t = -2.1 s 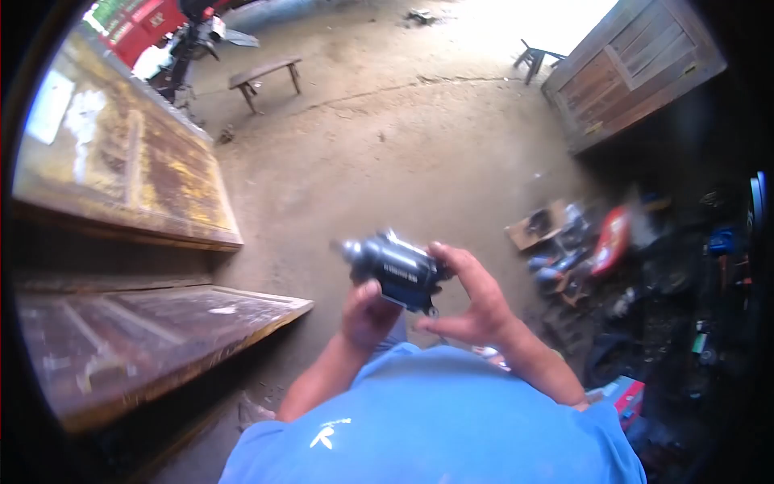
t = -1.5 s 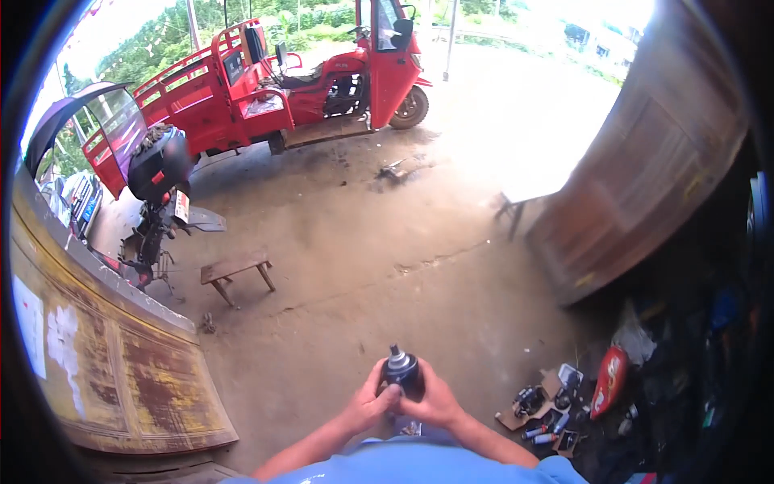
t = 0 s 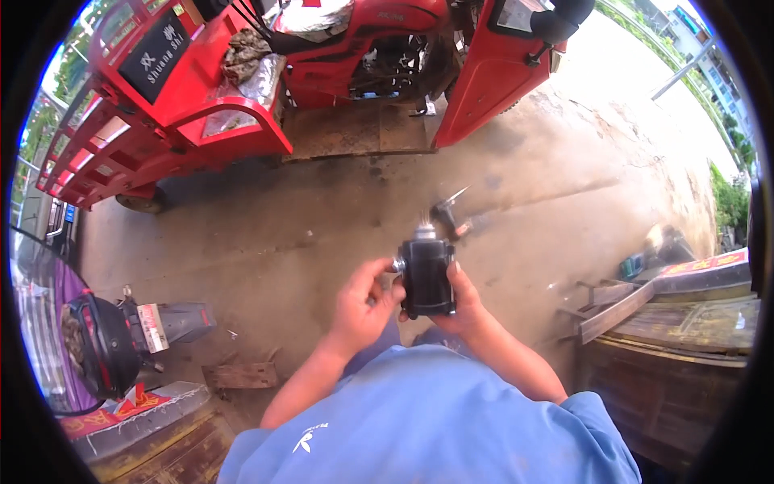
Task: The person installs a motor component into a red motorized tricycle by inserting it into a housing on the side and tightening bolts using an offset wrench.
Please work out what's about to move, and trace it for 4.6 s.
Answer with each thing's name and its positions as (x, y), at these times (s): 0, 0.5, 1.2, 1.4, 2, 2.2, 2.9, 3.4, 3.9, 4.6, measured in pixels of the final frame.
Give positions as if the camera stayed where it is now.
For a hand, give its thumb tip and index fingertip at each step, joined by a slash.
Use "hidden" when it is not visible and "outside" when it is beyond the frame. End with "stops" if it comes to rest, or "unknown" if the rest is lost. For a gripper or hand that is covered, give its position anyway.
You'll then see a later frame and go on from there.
black cylindrical starter motor: (427, 276) (393, 194) (465, 179) (510, 195) (603, 204) (619, 190) (638, 141) (637, 94) (599, 43) outside
left hand: (408, 295)/(396, 259) (365, 184)/(362, 185) (444, 168)/(442, 162) (488, 189)/(486, 179) (584, 193)/(584, 187) (596, 182)/(594, 178) (632, 140)/(621, 134) (631, 93)/(634, 105) (602, 46)/(594, 43) outside
right hand: (462, 260)/(405, 260) (420, 180)/(375, 189) (492, 173)/(446, 175) (535, 192)/(493, 188) (622, 204)/(589, 193) (635, 188)/(606, 181) (647, 142)/(630, 138) (642, 93)/(636, 86) (608, 46)/(603, 43) outside

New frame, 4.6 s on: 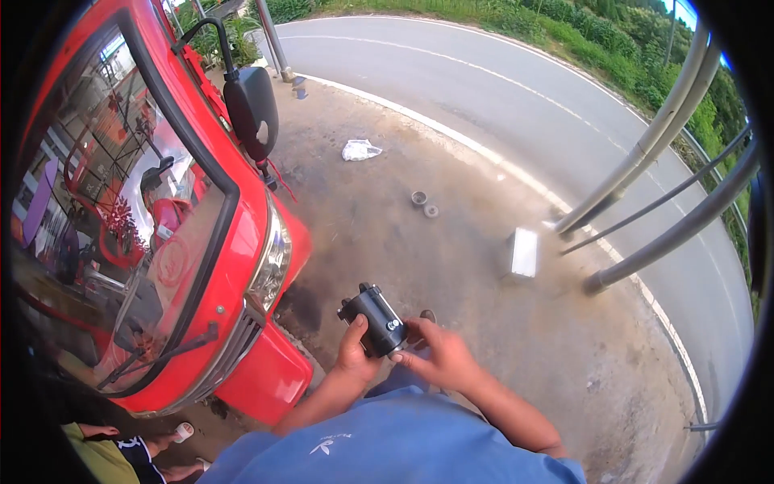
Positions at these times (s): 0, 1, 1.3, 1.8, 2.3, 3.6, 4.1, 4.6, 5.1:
black cylindrical starter motor: (376, 321) (338, 119) (299, 129) (270, 133) (281, 148) (267, 209) (264, 211) stops
left hand: (353, 317)/(382, 309) (338, 118)/(339, 123) (296, 130)/(298, 134) (268, 133)/(270, 139) (277, 148)/(279, 154) (265, 210)/(261, 214) (262, 215)/(258, 216) (261, 223)/(256, 220) (257, 215)/(252, 222)
right hand: (396, 360)/(408, 324) (349, 110)/(355, 109) (307, 118)/(311, 117) (270, 121)/(273, 118) (293, 147)/(297, 148) (298, 193)/(298, 195) (301, 175)/(301, 177) (273, 165)/(274, 165) (215, 229)/(204, 231)

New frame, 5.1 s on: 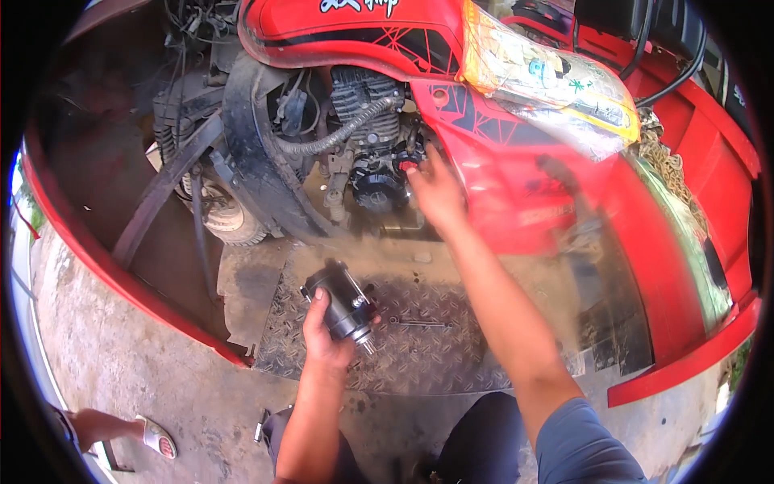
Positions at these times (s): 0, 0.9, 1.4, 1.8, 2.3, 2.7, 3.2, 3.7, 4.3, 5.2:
black cylindrical starter motor: (342, 304) (369, 231) (408, 205) (391, 202) (424, 178) (449, 188) (454, 197) stops
left hand: (319, 287)/(345, 272) (352, 210)/(373, 213) (391, 179)/(410, 185) (362, 183)/(391, 176) (405, 153)/(430, 156) (433, 163)/(454, 170) (456, 178)/(464, 182) stops
right hand: (413, 172)/(434, 152) (414, 145)/(434, 136) (449, 171)/(448, 167) (448, 175)/(448, 164) (452, 166)/(452, 175) (465, 180)/(459, 176) (474, 203)/(477, 223) (480, 208)/(483, 214) (479, 206)/(479, 216) (480, 204)/(474, 202)

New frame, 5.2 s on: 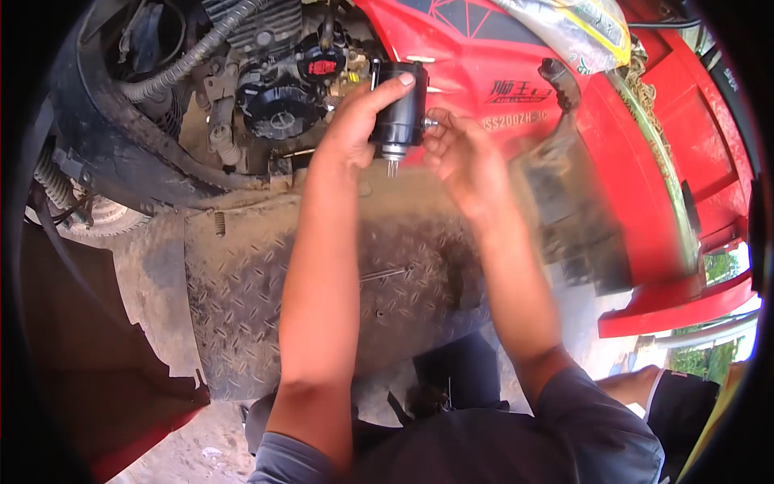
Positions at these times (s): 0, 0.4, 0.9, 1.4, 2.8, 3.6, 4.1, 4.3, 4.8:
black cylindrical starter motor: (398, 106) (396, 106) (389, 92) (366, 67) (273, 123) (312, 274) (311, 265) stops
black electrical cable with terminal: (327, 33) (327, 33) (327, 33) hidden (340, 48) (336, 52) (338, 54) stops
left hand: (404, 74)/(414, 86) (408, 80)/(415, 89) (372, 58)/(399, 67) (321, 42)/(371, 45) (281, 98)/(297, 91) (330, 262)/(311, 241) (312, 206)/(294, 196) (331, 72)/(308, 72) (352, 71)/(340, 69)
right hand: (445, 115)/(432, 111) (432, 128)/(431, 123) (417, 190)/(415, 183) (398, 166)/(396, 147) (355, 58)/(350, 45) (349, 70)/(344, 53) (341, 72)/(345, 59) (340, 74)/(345, 53) (359, 85)/(347, 49)

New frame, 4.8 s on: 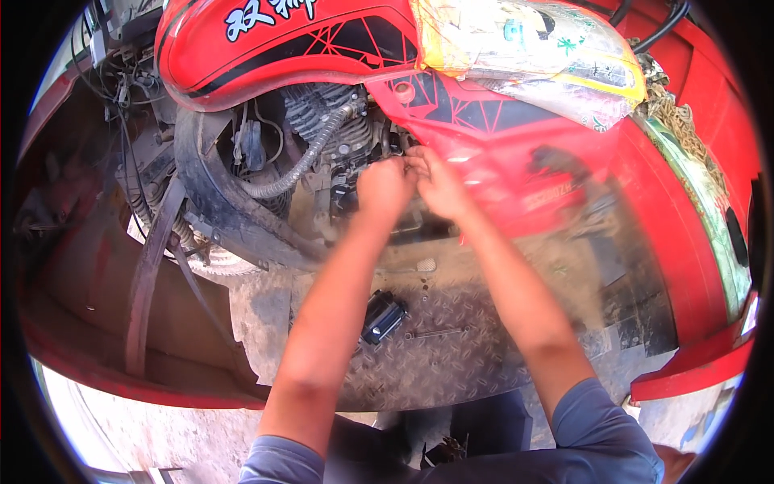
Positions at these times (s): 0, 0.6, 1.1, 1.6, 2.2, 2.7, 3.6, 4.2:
black cylindrical starter motor: (382, 318) (382, 318) (382, 318) (382, 318) (382, 318) (382, 318) (382, 318) (379, 289)
left hand: (413, 171)/(406, 169) (408, 162)/(400, 163) (408, 165)/(399, 158) (400, 171)/(398, 169) (409, 156)/(404, 156) (404, 166)/(403, 165) (383, 283)/(365, 254) (376, 300)/(362, 280)
right hand: (421, 181)/(408, 152) (418, 148)/(413, 146) (412, 148)/(407, 149) stops

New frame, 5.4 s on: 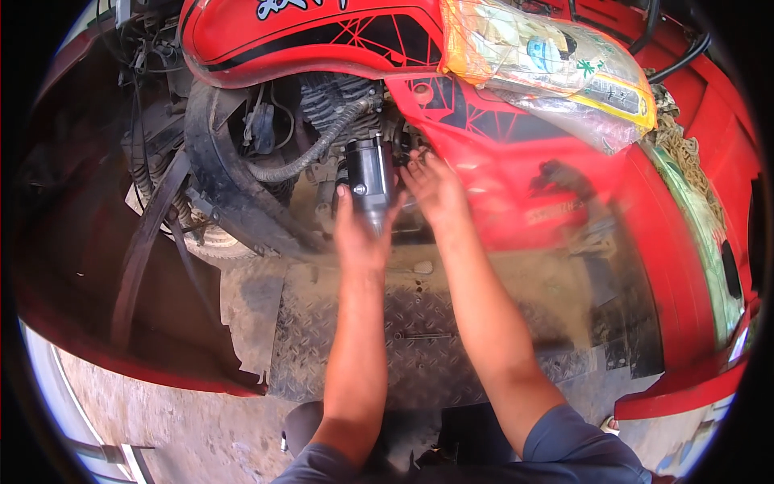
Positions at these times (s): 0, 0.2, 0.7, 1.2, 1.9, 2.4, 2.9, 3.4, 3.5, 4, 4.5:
black cylindrical starter motor: (369, 173) (374, 184) (371, 167) (386, 157) (397, 154) (399, 153) (409, 164) (406, 173) (405, 170) (411, 161) (411, 162)
left hand: (339, 190)/(366, 170) (357, 180)/(374, 171) (379, 158)/(365, 152) (407, 158)/(363, 146) (415, 179)/(374, 132) (411, 176)/(377, 139) (423, 183)/(395, 145) (426, 186)/(397, 146) (426, 186)/(398, 146) (424, 191)/(399, 152) (424, 191)/(400, 152)
right hand: (428, 155)/(424, 153) (428, 155)/(424, 152) (426, 154)/(423, 151) (426, 156)/(421, 149) (424, 156)/(421, 147) (424, 156)/(421, 150) (456, 199)/(450, 200) (446, 309)/(440, 301) (447, 310)/(441, 304) (442, 314)/(440, 311) (443, 310)/(440, 304)

